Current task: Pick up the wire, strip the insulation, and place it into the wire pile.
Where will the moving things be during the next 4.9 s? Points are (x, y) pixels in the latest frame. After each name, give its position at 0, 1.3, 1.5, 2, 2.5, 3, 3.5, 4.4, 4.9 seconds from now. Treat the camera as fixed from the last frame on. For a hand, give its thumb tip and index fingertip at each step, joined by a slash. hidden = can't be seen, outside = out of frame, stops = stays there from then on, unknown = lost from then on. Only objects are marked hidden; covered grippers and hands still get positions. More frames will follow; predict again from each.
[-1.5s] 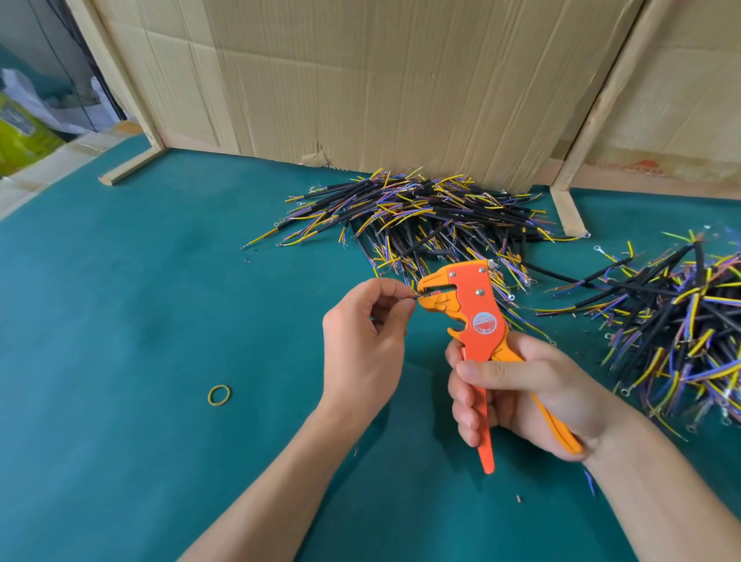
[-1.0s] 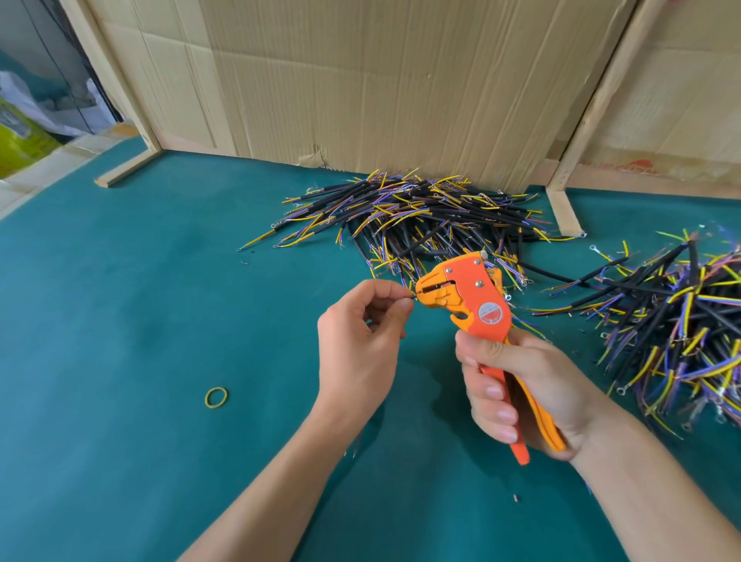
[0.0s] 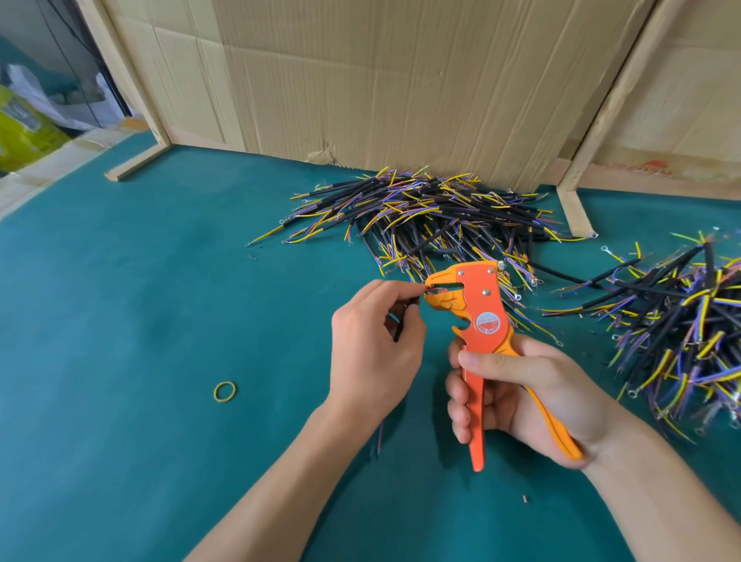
orange wire stripper: (486, 330) (494, 329) (495, 329) (497, 329) (503, 321) (498, 326) (502, 330) (503, 329) (488, 334)
black cable with coloured wires: (398, 327) (396, 325) (396, 325) (396, 325) (396, 325) (414, 302) (419, 303) (379, 420) (395, 420)
left hand: (409, 308)/(426, 292) (411, 310)/(407, 285) (411, 308)/(407, 285) (413, 307)/(409, 284) (410, 305)/(421, 282) (414, 307)/(429, 292) (413, 311)/(431, 300) (416, 312)/(426, 300) (426, 299)/(438, 280)
right hand: (451, 365)/(450, 365) (462, 351)/(466, 370) (468, 354)/(466, 369) (461, 355)/(475, 371) (477, 363)/(461, 352) (477, 369)/(453, 356) (473, 363)/(470, 365) (470, 357)/(474, 368) (454, 364)/(464, 375)

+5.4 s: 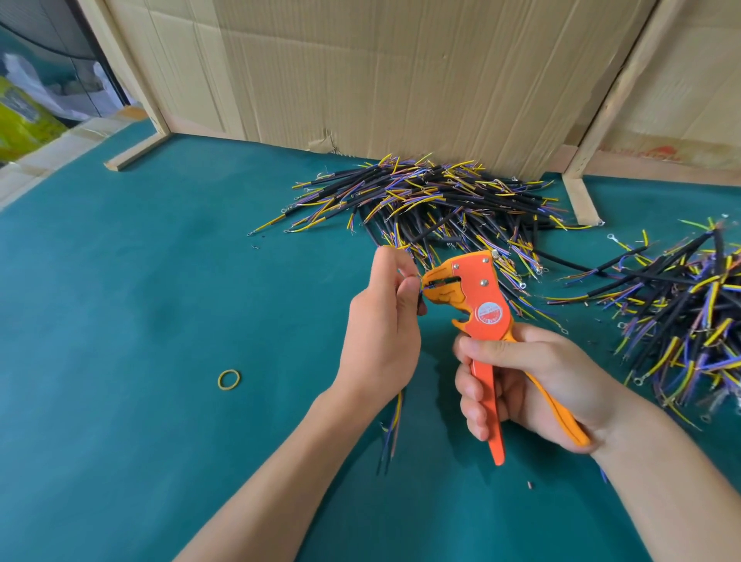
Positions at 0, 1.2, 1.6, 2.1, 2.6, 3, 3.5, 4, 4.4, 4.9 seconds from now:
orange wire stripper: (489, 321) (493, 321) (496, 314) (492, 323) (505, 323) (500, 326) (498, 319) (495, 320) (525, 296) (517, 298)
black cable with coloured wires: (399, 400) (397, 399) (397, 398) (396, 400) (390, 414) (383, 423) (388, 422) (399, 412) (398, 414) (417, 409)
left hand: (406, 276)/(414, 285) (407, 280)/(412, 286) (406, 281)/(412, 288) (407, 279)/(413, 284) (418, 282)/(420, 288) (416, 290)/(418, 296) (410, 295)/(416, 293) (410, 280)/(413, 286) (419, 287)/(426, 291) (436, 300)/(435, 300)
right hand: (456, 350)/(465, 363) (460, 348)/(468, 365) (462, 334)/(480, 360) (475, 374)/(458, 361) (480, 361)/(477, 362) (477, 358)/(477, 368) (463, 344)/(481, 369) (465, 357)/(470, 366) (496, 332)/(461, 315) (478, 338)/(444, 303)

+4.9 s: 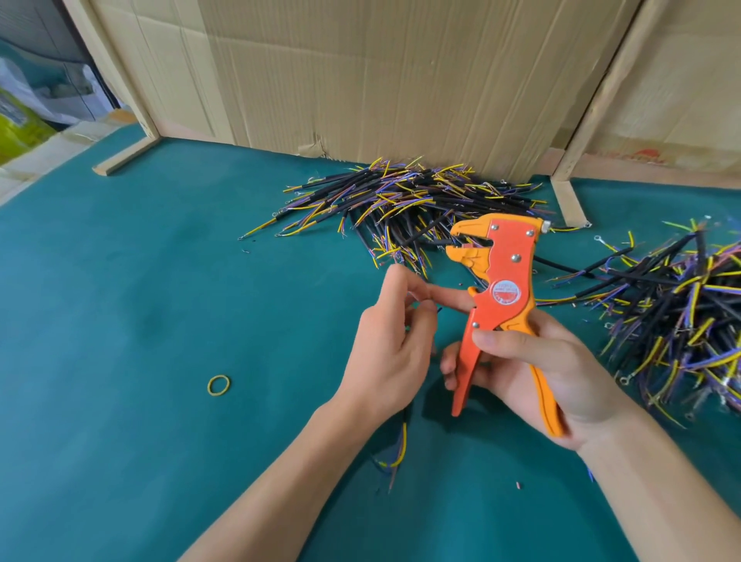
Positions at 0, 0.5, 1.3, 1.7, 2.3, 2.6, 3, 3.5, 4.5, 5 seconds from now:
orange wire stripper: (504, 300) (503, 300) (504, 300) (501, 300) (495, 316) (483, 333) (488, 331) (489, 329) (487, 330) (486, 320)
black cable with coloured wires: (406, 411) (445, 389) (442, 390) (441, 382) (351, 428) (345, 436) (345, 439) (412, 299) stops
left hand: (425, 303)/(424, 303) (440, 295)/(428, 297) (428, 313)/(434, 308) (420, 300)/(415, 307) (393, 276)/(396, 285) (398, 284)/(404, 291) (401, 286)/(404, 293) (402, 287)/(406, 294) (401, 286)/(404, 293) (396, 284)/(399, 291)
right hand: (466, 340)/(433, 306) (470, 333)/(436, 299) (474, 335)/(438, 296) (469, 334)/(438, 289) (480, 361)/(442, 350) (471, 388)/(442, 374) (466, 367)/(459, 370) (468, 363)/(461, 367) (462, 356)/(460, 372) (460, 340)/(469, 365)

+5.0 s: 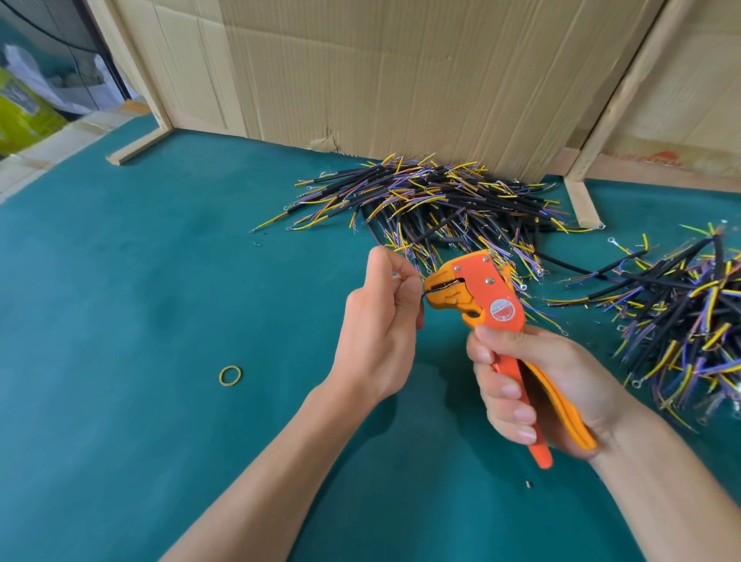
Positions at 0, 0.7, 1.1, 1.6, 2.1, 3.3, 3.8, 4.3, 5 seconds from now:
orange wire stripper: (501, 319) (499, 331) (506, 332) (509, 332) (504, 332) (530, 306) (559, 312) (547, 304) (613, 277)
black cable with coloured wires: (423, 294) (424, 298) (425, 299) (424, 299) (423, 300) (395, 292) (573, 278) hidden hidden
left hand: (410, 280)/(412, 287) (408, 297)/(411, 302) (408, 296)/(409, 302) (405, 297)/(409, 300) (404, 296)/(409, 299) (410, 288)/(402, 279) (628, 236)/(645, 230) (470, 212)/(454, 206) (463, 348)/(467, 330)
right hand: (475, 338)/(483, 363) (485, 388)/(460, 366) (481, 374)/(483, 380) (484, 370)/(495, 382) (474, 370)/(493, 387) (502, 335)/(479, 328) (515, 336)/(498, 333) (500, 329)/(490, 323) (581, 297)/(526, 272)

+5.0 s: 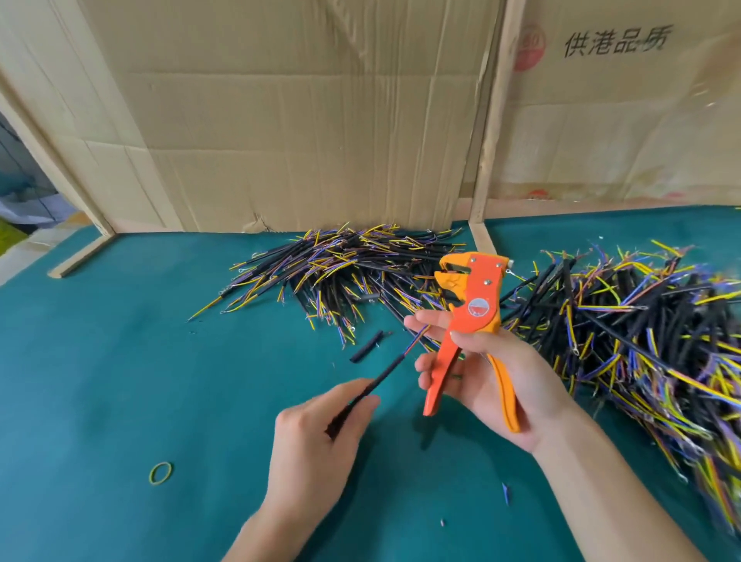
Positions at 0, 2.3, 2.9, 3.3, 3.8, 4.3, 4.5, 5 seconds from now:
orange wire stripper: (476, 315) (380, 365) (381, 361) (384, 364) (377, 373) (379, 379) (380, 378) (385, 365)
black cable with coloured wires: (361, 395) (277, 405) (300, 415) (284, 456) (280, 461) (273, 492) (275, 488) (324, 357)
left hand: (371, 401)/(370, 384) (289, 347)/(303, 344) (330, 371)/(335, 365) (316, 358)/(312, 362) (319, 358)/(314, 362) (323, 364)/(322, 365) (324, 363)/(322, 365) (328, 362)/(329, 353)
right hand: (450, 338)/(414, 321) (395, 375)/(358, 357) (360, 389)/(335, 364) (362, 399)/(342, 373) (357, 415)/(339, 395) (351, 418)/(338, 416) (350, 406)/(355, 421) (344, 390)/(391, 404)

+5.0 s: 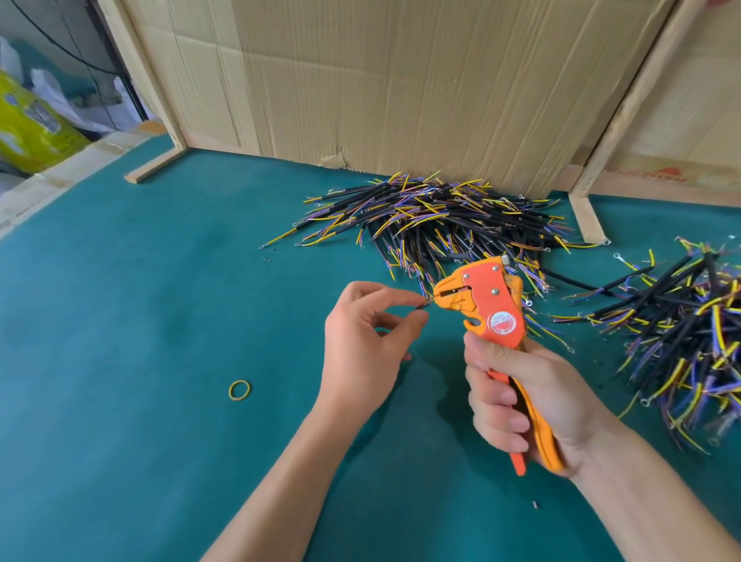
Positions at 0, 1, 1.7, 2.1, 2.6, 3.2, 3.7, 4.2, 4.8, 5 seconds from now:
orange wire stripper: (501, 330) (493, 345) (506, 331) (498, 335) (495, 337) (510, 326) (507, 330) stops
black cable with coloured wires: (417, 309) (379, 375) (358, 429) (404, 355) (392, 370) (391, 377) (395, 377) (391, 378) (383, 383) (383, 383)
left hand: (418, 316)/(424, 307) (424, 318)/(421, 313) (428, 318)/(431, 308) (414, 310)/(420, 325) (411, 321)/(418, 312) (422, 321)/(432, 329) (429, 325)/(429, 316) (427, 326)/(434, 326) (414, 323)/(438, 322) (415, 324)/(435, 319)
right hand: (452, 349)/(496, 373) (475, 383)/(432, 373) (469, 366)/(439, 327) (466, 371)/(433, 330) (465, 373)/(430, 336) (479, 359)/(441, 324) stops

